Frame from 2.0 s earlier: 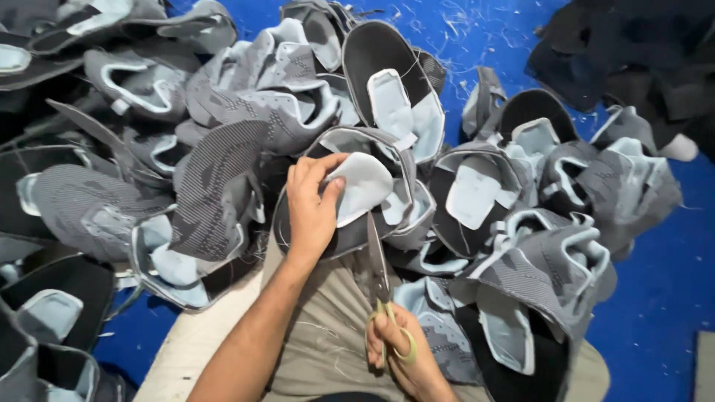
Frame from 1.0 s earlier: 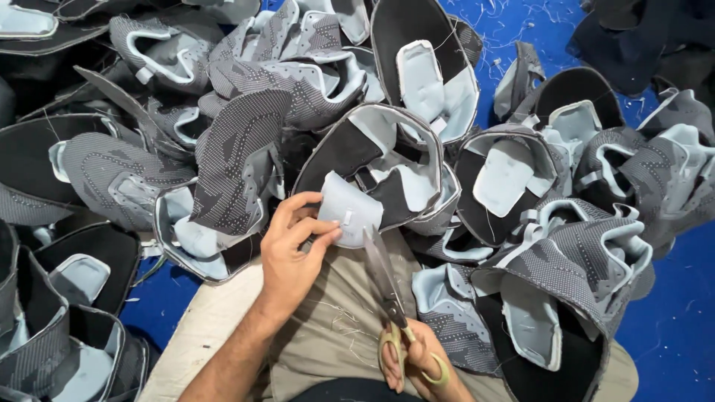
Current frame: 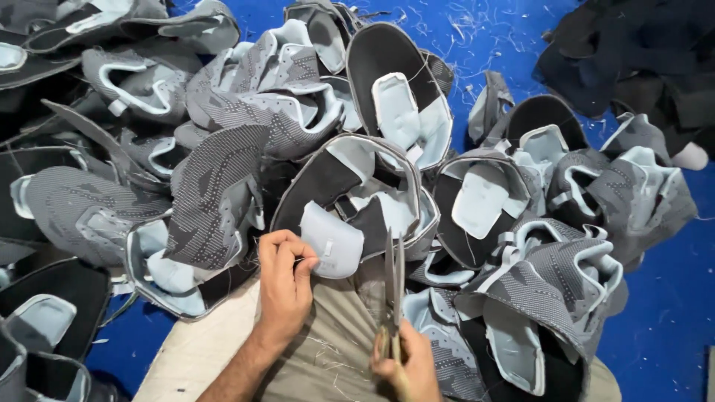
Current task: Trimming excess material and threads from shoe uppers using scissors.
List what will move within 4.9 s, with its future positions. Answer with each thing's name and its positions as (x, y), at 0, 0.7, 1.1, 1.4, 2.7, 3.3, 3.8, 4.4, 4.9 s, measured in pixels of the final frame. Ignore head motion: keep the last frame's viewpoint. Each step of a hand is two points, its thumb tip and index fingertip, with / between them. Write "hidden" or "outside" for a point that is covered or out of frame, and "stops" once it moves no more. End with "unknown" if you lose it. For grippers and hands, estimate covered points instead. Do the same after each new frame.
scissors with yellowish handles: (393, 324) (405, 315) (414, 320) (404, 320) (383, 306) (388, 299) (400, 306) (387, 307) (396, 303)
grey knit shoe upper: (349, 201) (344, 205) (356, 211) (359, 209) (329, 203) (371, 76) stops
grey knit shoe upper: (266, 114) (266, 114) (266, 114) (266, 114) (266, 114) (266, 114) (266, 114) (283, 103) (300, 105)
grey shoe upper with black lining and loose threads: (397, 95) (397, 95) (397, 95) (397, 95) (397, 95) (389, 118) (366, 126) (399, 126) (424, 133)
left hand: (314, 256)/(308, 253) (302, 227)/(272, 192) (315, 286)/(332, 276) (299, 235)/(294, 221) (322, 233)/(288, 208) (359, 121)/(391, 101) (328, 123)/(367, 80) (331, 128)/(329, 133) (403, 129)/(415, 109)
right hand: (378, 363)/(380, 340) (385, 340)/(386, 338) (391, 342)/(394, 337) (379, 345)/(386, 343) (364, 329)/(366, 315) (371, 329)/(370, 325) (389, 333)/(383, 338) (371, 329)/(375, 332) (376, 325)/(378, 326)

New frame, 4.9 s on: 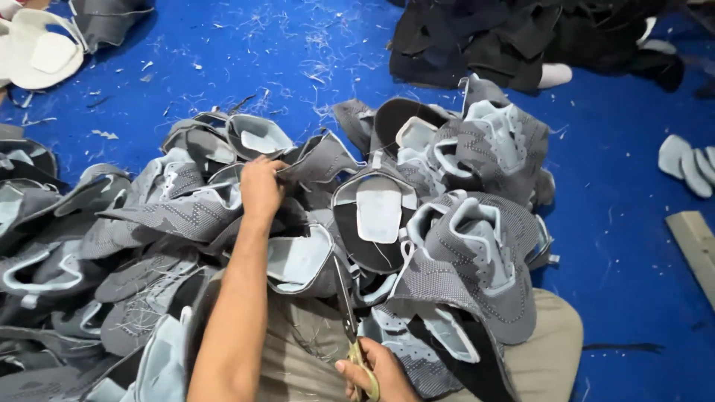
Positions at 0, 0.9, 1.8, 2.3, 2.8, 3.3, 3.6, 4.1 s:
scissors with yellowish handles: (351, 333) (227, 353) (361, 336) (334, 353) (315, 382) (319, 376) (316, 372) (332, 373)
grey knit shoe upper: (179, 214) (84, 314) (274, 312) (273, 290) stops
grey shoe upper with black lining and loose threads: (307, 173) (225, 187) stops
left hand: (285, 180)/(284, 160) (130, 358)/(102, 360) (226, 331)/(205, 309) (214, 324)/(205, 308) (237, 321)/(231, 320) (242, 322)/(235, 319) (237, 323)/(233, 321) (238, 311)/(221, 305)
right hand: (338, 364)/(345, 362) (232, 381)/(241, 384) (342, 368)/(347, 369) (330, 395)/(339, 385) (342, 394)/outside (342, 394)/outside (343, 385)/outside outside

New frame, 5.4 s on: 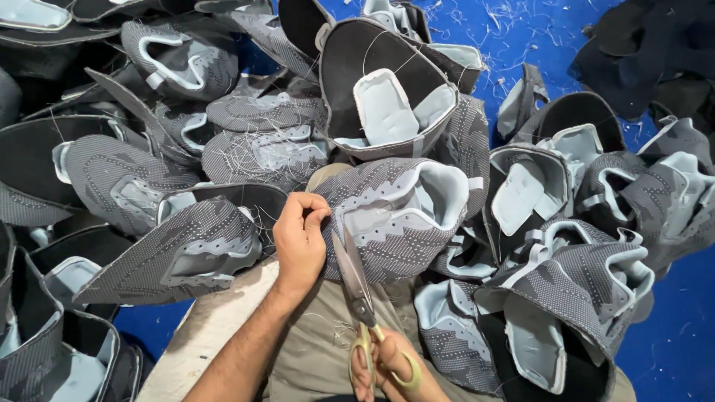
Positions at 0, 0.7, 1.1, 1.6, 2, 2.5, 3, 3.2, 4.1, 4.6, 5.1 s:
scissors with yellowish handles: (363, 310) (361, 297) (360, 306) (427, 354) (403, 309) (383, 304) (383, 291) (387, 294) (380, 286) (384, 282) (381, 289)
grey knit shoe upper: (389, 219) (388, 221) (386, 225) (395, 227) (381, 202) (384, 201) (387, 200) (388, 201) (385, 204) (386, 205) (392, 205)
left hand: (321, 206)/(321, 209) (336, 216)/(328, 217) (300, 203)/(294, 192) (326, 245)/(321, 245) (341, 265)/(345, 255) (346, 217)/(346, 211) (348, 210)/(345, 208) (343, 209)/(340, 209) (342, 197)/(338, 196) (311, 197)/(312, 202) (339, 207)/(336, 188)
right hand: (399, 340)/(363, 356) (388, 325)/(364, 344) (397, 335)/(357, 347) (413, 385)/(403, 372) (391, 342)/(388, 348) (423, 328)/(383, 348) (415, 309)/(379, 328) (417, 318)/(380, 331) (409, 306)/(381, 330) (411, 310)/(379, 322) (394, 315)/(378, 335)

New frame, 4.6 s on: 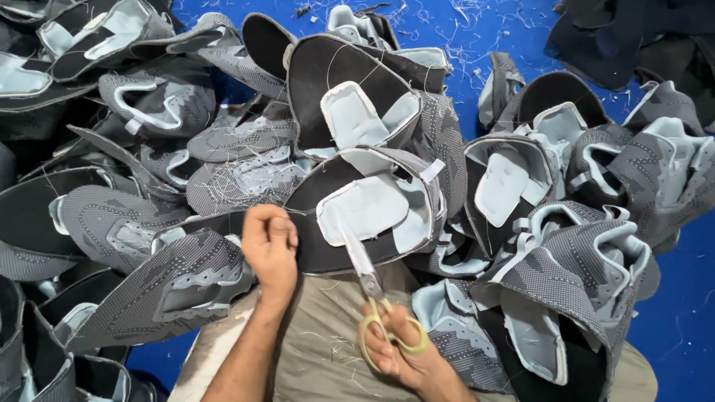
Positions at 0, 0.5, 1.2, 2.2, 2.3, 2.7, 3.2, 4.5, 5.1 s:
scissors with yellowish handles: (371, 287) (371, 294) (364, 296) (370, 299) (370, 295) (372, 300) (393, 289) (399, 293) (382, 303)
left hand: (287, 213)/(289, 218) (312, 220)/(304, 202) (308, 211)/(312, 215) (291, 230)/(277, 209) (274, 208)/(270, 200) (365, 217)/(374, 195) (359, 210)/(360, 206) (319, 195)/(318, 195) (307, 217)/(303, 192)
right hand: (400, 312)/(371, 328) (386, 318)/(375, 340) (400, 311)/(357, 328) (378, 322)/(376, 341) (378, 323)/(377, 343) (378, 329)/(378, 351) (422, 309)/(389, 331) (420, 325)/(393, 335) (394, 327)/(383, 346)

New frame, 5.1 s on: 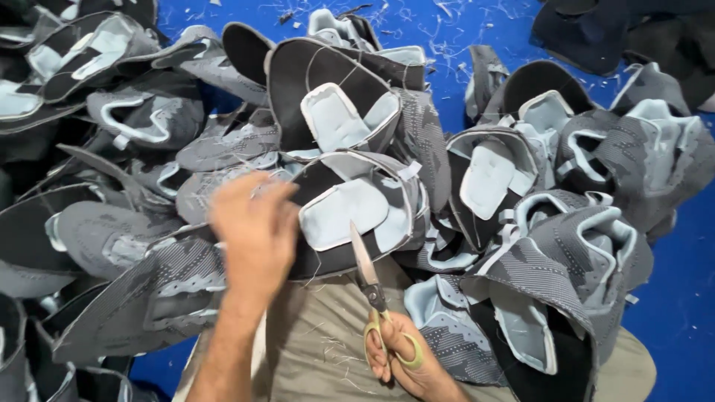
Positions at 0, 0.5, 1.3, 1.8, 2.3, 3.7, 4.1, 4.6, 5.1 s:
scissors with yellowish handles: (375, 298) (382, 294) (359, 316) (345, 322) (345, 316) (332, 320) (352, 311) (394, 319) (343, 281)
left hand: (292, 217)/(284, 192) (301, 242)/(291, 215) (294, 272)/(283, 243) (282, 248)/(276, 247) (283, 249)/(277, 241) (276, 256)/(268, 251) (231, 244)/(231, 238) (302, 176)/(295, 169) (275, 172)/(270, 173)
right hand: (388, 322)/(379, 341) (387, 321)/(382, 341) (360, 350)/(364, 352) (382, 348)/(357, 368) (363, 345)/(358, 358) (353, 348)/(346, 361) (357, 344)/(361, 358) (383, 359)/(378, 350) (378, 311)/(344, 324)

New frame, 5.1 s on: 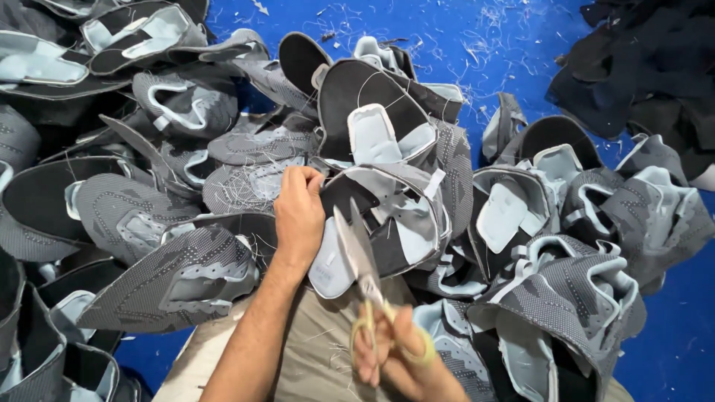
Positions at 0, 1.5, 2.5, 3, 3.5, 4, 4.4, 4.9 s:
scissors with yellowish handles: (370, 290) (439, 337) (406, 338) (399, 307) (424, 320) (412, 314) (411, 318) (399, 333)
grey knit shoe upper: (378, 223) (378, 236) (378, 223) (381, 226) (318, 157) (358, 218) (359, 211) (354, 218)
left hand: (320, 177)/(314, 177) (287, 187)/(279, 185) (343, 242)/(340, 217) (357, 229)/(343, 196) (357, 247)/(360, 221) (354, 234)/(332, 188) (339, 300)/(341, 253) (311, 248)/(283, 208)
right hand: (403, 323)/(363, 333) (439, 367)/(419, 367) (397, 369)/(392, 371) (415, 361)/(381, 341) (416, 359)/(399, 351) (400, 340)/(393, 349) (392, 346)/(391, 351) (379, 351)/(401, 354)

